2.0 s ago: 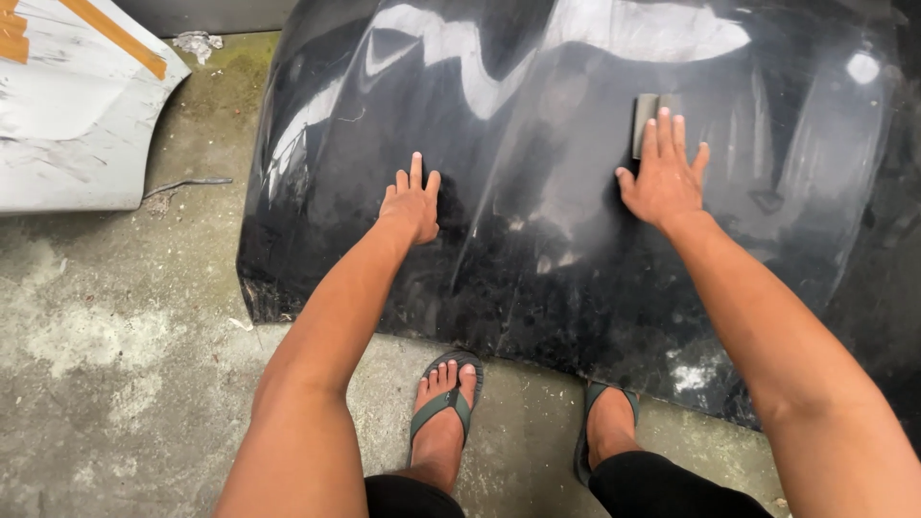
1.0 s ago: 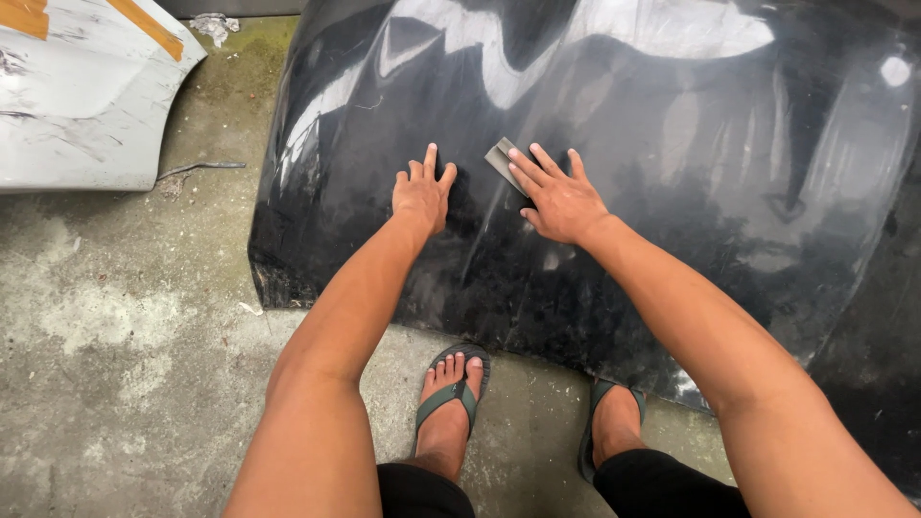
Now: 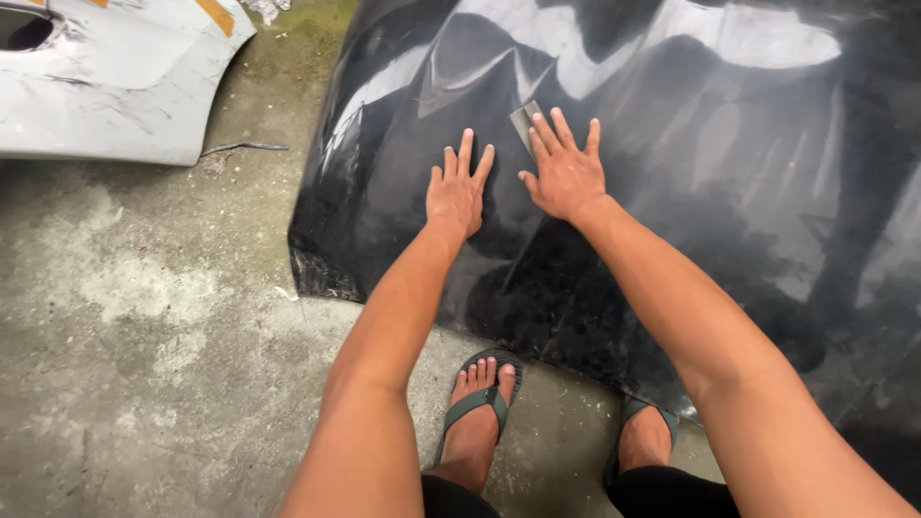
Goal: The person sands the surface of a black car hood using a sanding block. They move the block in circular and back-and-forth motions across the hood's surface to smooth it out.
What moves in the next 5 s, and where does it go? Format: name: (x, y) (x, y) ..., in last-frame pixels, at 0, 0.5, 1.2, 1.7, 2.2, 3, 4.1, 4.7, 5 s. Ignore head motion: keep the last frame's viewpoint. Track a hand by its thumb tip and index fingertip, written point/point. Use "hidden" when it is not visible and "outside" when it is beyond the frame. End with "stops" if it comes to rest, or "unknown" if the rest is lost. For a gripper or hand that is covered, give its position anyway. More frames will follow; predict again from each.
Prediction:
gray sanding block: (532, 131) (514, 77) (518, 135) (508, 76) (536, 131) (649, 136) (647, 137) (633, 138) (631, 139)
left hand: (469, 206)/(485, 150) (481, 206)/(484, 144) (485, 208)/(482, 139) (484, 209)/(475, 145) (489, 203)/(488, 139) (568, 187)/(600, 142) (557, 205)/(583, 153) (555, 206)/(581, 150) (553, 207)/(575, 158)
right hand: (520, 174)/(533, 133) (498, 117)/(514, 76) (503, 181)/(517, 134) (488, 116)/(509, 75) (528, 173)/(539, 129) (632, 179)/(651, 135) (633, 184)/(649, 138) (620, 189)/(635, 135) (615, 192)/(633, 138)

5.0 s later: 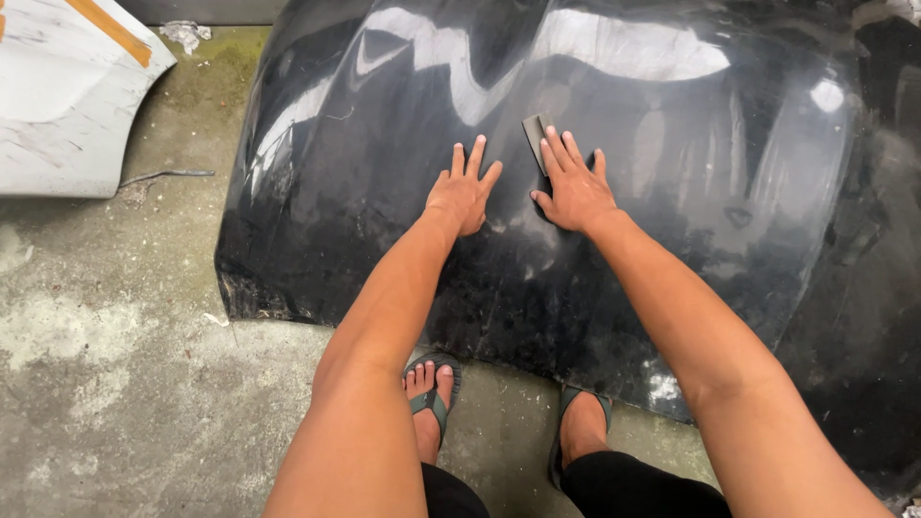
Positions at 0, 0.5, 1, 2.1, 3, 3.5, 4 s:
gray sanding block: (541, 145) (539, 148) (547, 150) (607, 156) (598, 173) (594, 193) (571, 199)
left hand: (479, 214)/(494, 166) (479, 215)/(493, 167) (476, 215)/(496, 163) (460, 159)/(457, 117) (483, 198)/(472, 187) (451, 201)/(464, 154) (445, 222)/(459, 203)
right hand: (533, 195)/(544, 145) (531, 192)/(541, 143) (532, 196)/(547, 148) (596, 190)/(609, 158) (578, 230)/(600, 170) (576, 254)/(596, 197) (571, 248)/(573, 202)

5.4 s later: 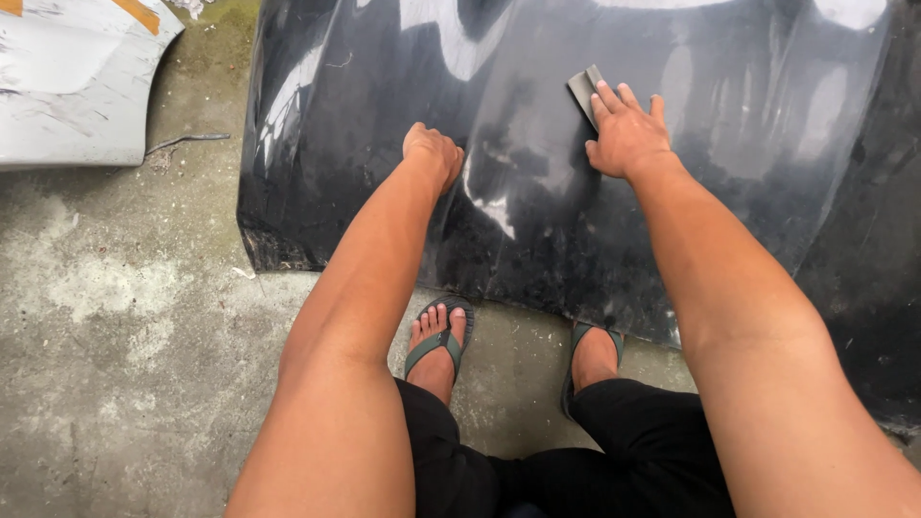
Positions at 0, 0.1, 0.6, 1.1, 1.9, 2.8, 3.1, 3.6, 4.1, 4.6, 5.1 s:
gray sanding block: (591, 98) (592, 101) (589, 108) (580, 131) (536, 177) (580, 137) (585, 141) (590, 150) (565, 165) (614, 119) (503, 151)
left hand: (433, 189)/(447, 163) (435, 188)/(450, 161) (440, 187)/(462, 157) (439, 184)/(453, 157) (455, 192)/(488, 155) (441, 210)/(466, 169) (453, 206)/(472, 175) (444, 199)/(460, 172) (445, 197)/(462, 171) (449, 189)/(469, 169) (433, 187)/(459, 163)
right hand: (590, 141)/(598, 99) (592, 144)/(598, 102) (589, 147)/(593, 109) (578, 152)/(595, 145) (564, 188)/(543, 182) (600, 159)/(583, 139) (601, 160)/(591, 149) (608, 165)/(602, 157) (590, 179)/(571, 170) (597, 181)/(615, 128) (519, 202)/(503, 156)

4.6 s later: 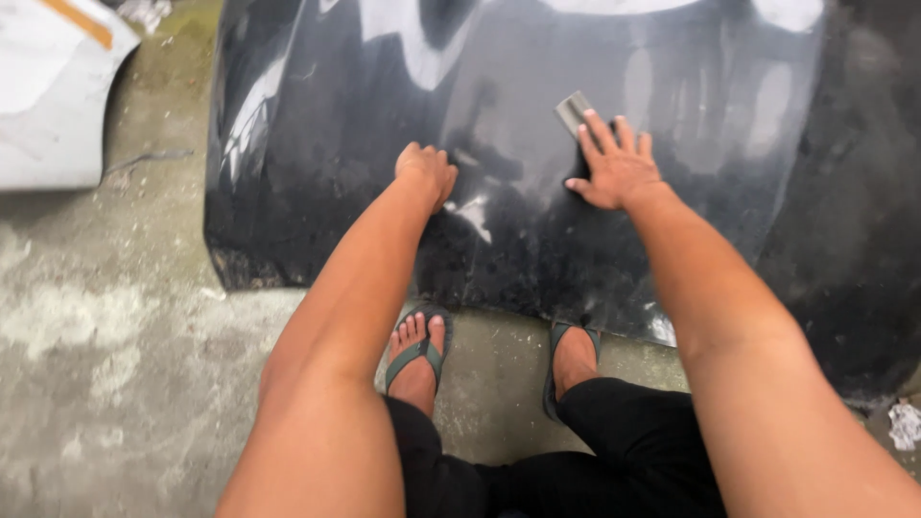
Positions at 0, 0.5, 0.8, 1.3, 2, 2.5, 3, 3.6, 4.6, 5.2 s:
gray sanding block: (581, 122) (475, 158) (520, 118) (605, 65) outside outside outside outside outside outside
left hand: (424, 197)/(443, 176) (408, 196)/(433, 171) (404, 195)/(430, 168) (397, 197)/(422, 164) (388, 44)/outside (389, 47)/(344, 17) (377, 142)/(344, 154) (384, 166)/(346, 183) (369, 121)/(335, 129) (369, 122)/(336, 130)
right hand: (569, 183)/(583, 131) (494, 207)/(476, 162) (513, 160)/(522, 120) (580, 116)/(610, 57) (473, 30)/outside (489, 2)/outside (429, 14)/outside (446, 2)/outside outside outside

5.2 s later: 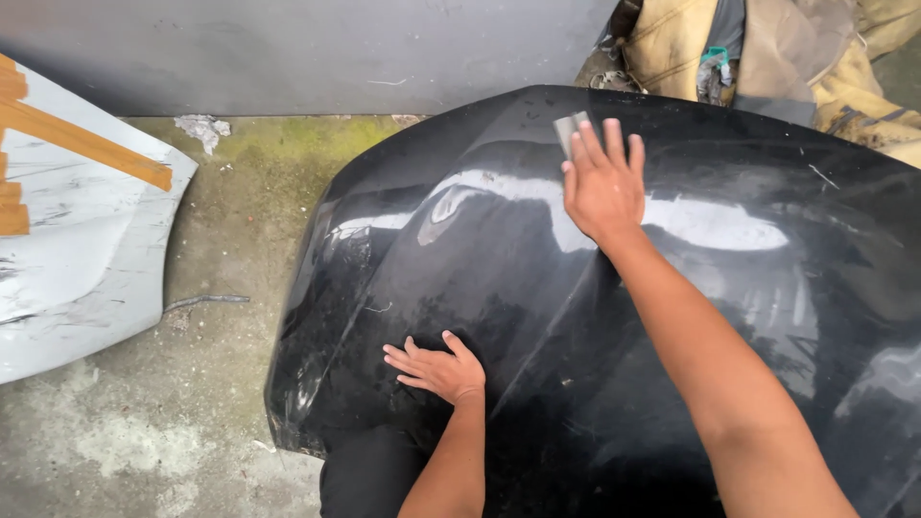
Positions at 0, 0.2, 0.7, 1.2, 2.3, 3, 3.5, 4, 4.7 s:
gray sanding block: (577, 141) (554, 158) (568, 147) (536, 175) (532, 166) (592, 134) (547, 153) (589, 136) (572, 142)
left hand: (444, 335)/(411, 338) (446, 334)/(412, 337) (446, 333)/(413, 336) (447, 333)/(414, 336) (447, 332)/(414, 335) (448, 331)/(414, 335) (447, 332)/(414, 334) (448, 331)/(414, 335) (480, 303)/(432, 299)
right hand: (567, 163)/(574, 136) (558, 176)/(553, 158) (564, 158)/(562, 146) (541, 189)/(531, 178) (542, 184)/(528, 166) (586, 149)/(592, 126) (544, 180)/(543, 150) (576, 156)/(583, 123) (559, 173)/(568, 137)

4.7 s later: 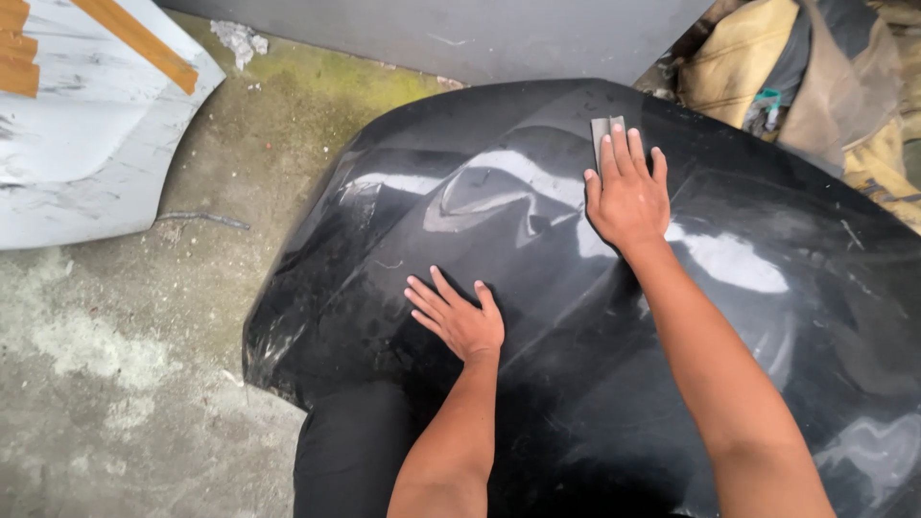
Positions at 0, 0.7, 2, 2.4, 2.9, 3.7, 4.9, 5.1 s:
gray sanding block: (610, 145) (619, 119) (546, 130) (588, 117) (541, 141) (511, 138) (624, 191) (599, 200)
right hand: (589, 172)/(606, 139) (603, 135)/(619, 106) (506, 162)/(542, 121) (550, 131)/(580, 111) (525, 169)/(536, 136) (507, 166)/(507, 140) (600, 220)/(620, 195) (585, 228)/(600, 202)

